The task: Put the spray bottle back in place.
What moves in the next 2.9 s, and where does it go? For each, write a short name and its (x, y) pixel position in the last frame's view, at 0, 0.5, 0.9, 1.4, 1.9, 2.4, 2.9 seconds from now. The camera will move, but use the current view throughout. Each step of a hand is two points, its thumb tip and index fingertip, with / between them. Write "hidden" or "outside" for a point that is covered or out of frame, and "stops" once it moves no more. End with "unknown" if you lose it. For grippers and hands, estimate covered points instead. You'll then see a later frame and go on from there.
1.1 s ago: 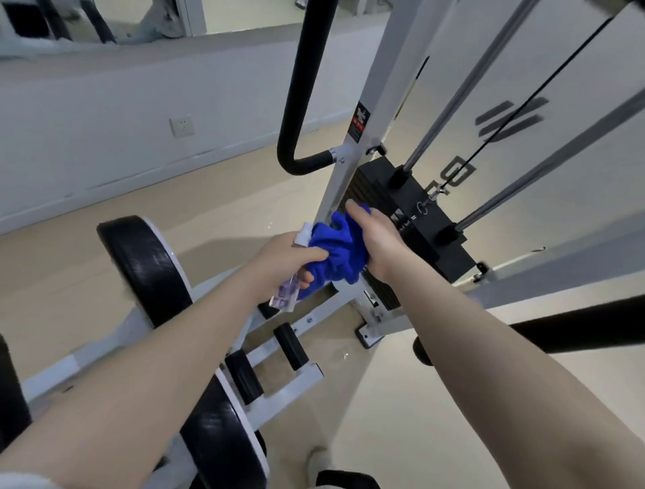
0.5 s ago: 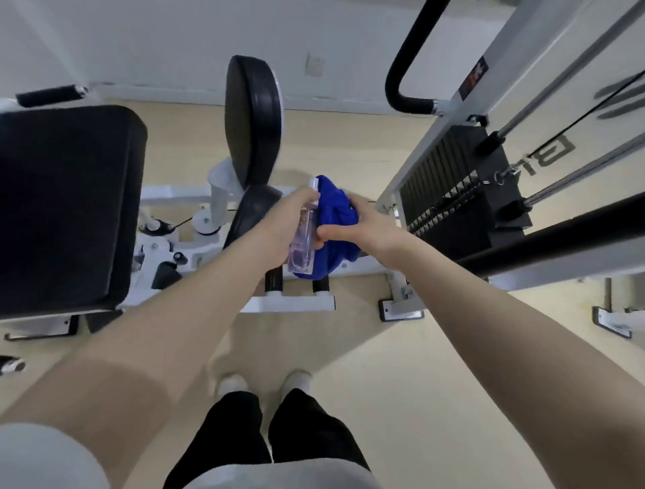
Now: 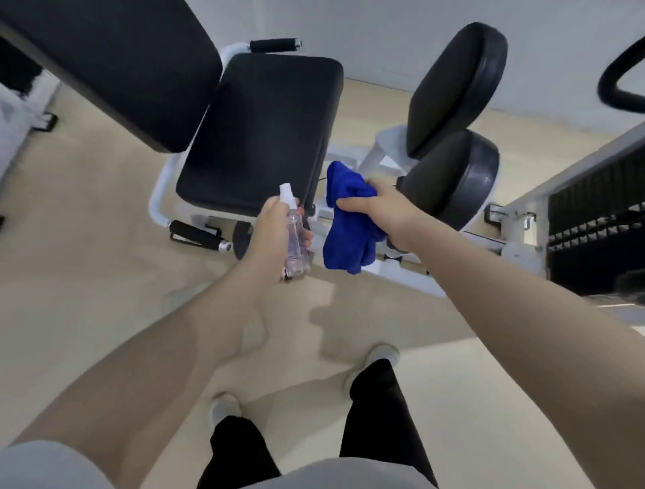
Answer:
small clear spray bottle: (293, 234) (161, 328) (186, 320) (190, 325) (153, 367) hidden hidden
blue cloth: (350, 219) (218, 321) (238, 324) (250, 333) (272, 379) outside outside
left hand: (290, 208)/(299, 206) (170, 312)/(175, 313) (192, 317)/(191, 315) (195, 330)/(183, 318) (262, 353)/(274, 380) outside outside
right hand: (334, 203)/(344, 194) (207, 315)/(221, 311) (230, 321)/(240, 322) (243, 332)/(250, 329) (264, 384)/(277, 386) outside outside

